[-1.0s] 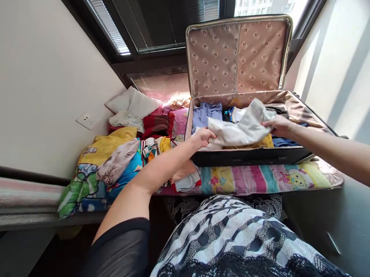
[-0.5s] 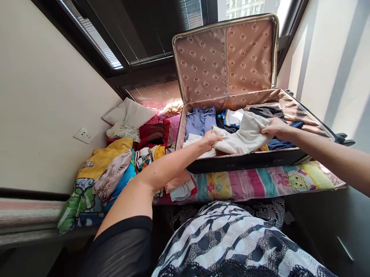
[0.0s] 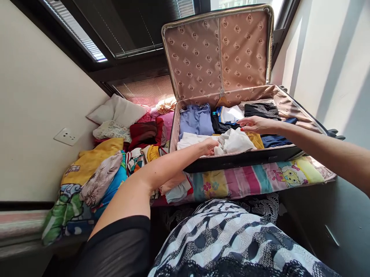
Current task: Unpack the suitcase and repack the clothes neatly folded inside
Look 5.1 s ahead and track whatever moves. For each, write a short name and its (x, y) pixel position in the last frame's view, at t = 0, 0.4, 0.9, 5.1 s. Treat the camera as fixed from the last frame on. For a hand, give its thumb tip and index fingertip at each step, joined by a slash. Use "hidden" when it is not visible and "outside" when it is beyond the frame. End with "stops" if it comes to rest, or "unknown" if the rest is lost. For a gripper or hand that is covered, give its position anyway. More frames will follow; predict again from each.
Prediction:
pale pink leaf-print garment: (102, 178) (102, 178) (102, 178) (207, 141)
left hand: (223, 146)/(222, 143) (230, 150)/(229, 140) (227, 151)/(231, 151) (207, 155)/(209, 146)
right hand: (237, 134)/(233, 127) (237, 141)/(235, 136) (241, 138)/(245, 137) unknown

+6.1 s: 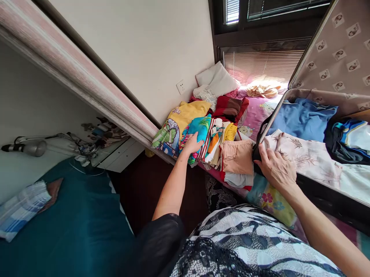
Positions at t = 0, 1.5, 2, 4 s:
turquoise floral garment: hidden (196, 137) (228, 130) (350, 135)
right hand: (257, 159)/(259, 145) (199, 125)/(202, 128) (237, 130)/(240, 122) (344, 128)/(348, 129)

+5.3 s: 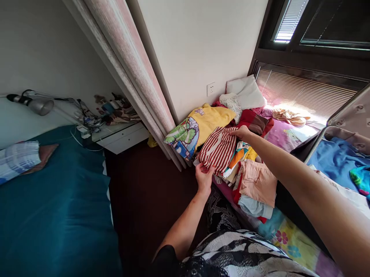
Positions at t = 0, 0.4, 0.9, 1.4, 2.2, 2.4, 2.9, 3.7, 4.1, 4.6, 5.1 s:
red and white striped garment: (219, 148) (217, 149) (220, 148) (220, 140) (226, 149) stops
peach folded garment: (258, 182) (258, 182) (258, 182) (258, 182) (258, 182) (258, 182) (255, 176) (257, 175) (239, 171) (236, 177) (240, 180)
left hand: (213, 165)/(204, 164) (212, 162)/(199, 155) (211, 159)/(207, 153) (211, 156)/(199, 144) (209, 152)/(204, 145) (216, 166)/(214, 159) (237, 189)/(239, 185) (249, 191)/(251, 186) (246, 176)/(244, 175) (240, 177)/(237, 174) (244, 177)/(241, 172)
right hand: (228, 134)/(231, 130) (225, 136)/(224, 129) (220, 134)/(221, 129) (225, 128)/(225, 123) (252, 148)/(251, 141) (259, 187)/(250, 176) (254, 189)/(248, 178) (257, 192)/(263, 183) (241, 199)/(237, 192) (259, 202)/(262, 196) (261, 205)/(264, 193)

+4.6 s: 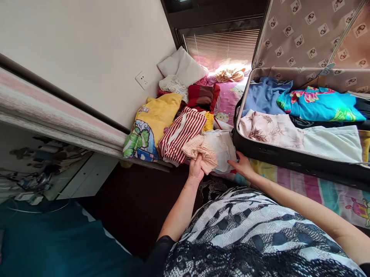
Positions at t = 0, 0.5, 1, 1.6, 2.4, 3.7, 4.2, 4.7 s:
peach folded garment: (200, 152) (203, 153) (234, 145) (266, 126) (266, 127) (260, 127) stops
pale grey folded garment: (221, 148) (221, 148) (221, 148) (221, 148) (221, 148) hidden (225, 134) hidden
small red garment: hidden hidden hidden (241, 167) (241, 167) (217, 151) (220, 153) (225, 148)
left hand: (202, 151)/(202, 148) (203, 149)/(203, 146) (239, 147)/(235, 137) (252, 130)/(255, 109) (262, 132)/(270, 117) (220, 161)/(217, 151) (213, 162)/(212, 156) (231, 164)/(232, 157)
right hand: (230, 160)/(231, 154) (228, 162)/(229, 151) (253, 148)/(233, 142) (283, 135)/(288, 120) (276, 169)/(267, 160) unknown

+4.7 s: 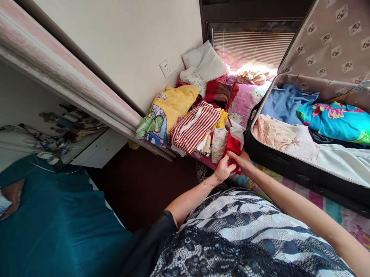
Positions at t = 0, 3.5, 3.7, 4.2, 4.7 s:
cream patterned small garment: (219, 144) (223, 146) (224, 145) (233, 146) (235, 146)
blue patterned small garment: hidden (237, 146) (237, 146) (223, 142) (225, 142)
left hand: (237, 164)/(238, 157) (221, 152)/(216, 146) (220, 152)/(218, 144) (220, 155)/(220, 147) (224, 149)/(221, 143)

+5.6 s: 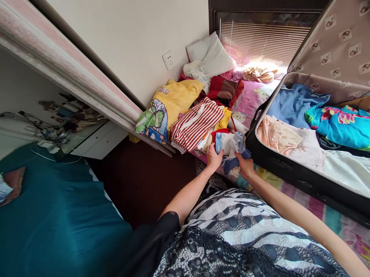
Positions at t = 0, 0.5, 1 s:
blue patterned small garment: (232, 153) (232, 155) (240, 148)
left hand: (220, 151)/(216, 142) (222, 138)/(223, 138) (246, 164)/(244, 150)
right hand: (235, 152)/(238, 152) (235, 151)/(238, 152) (231, 161)/(235, 153)

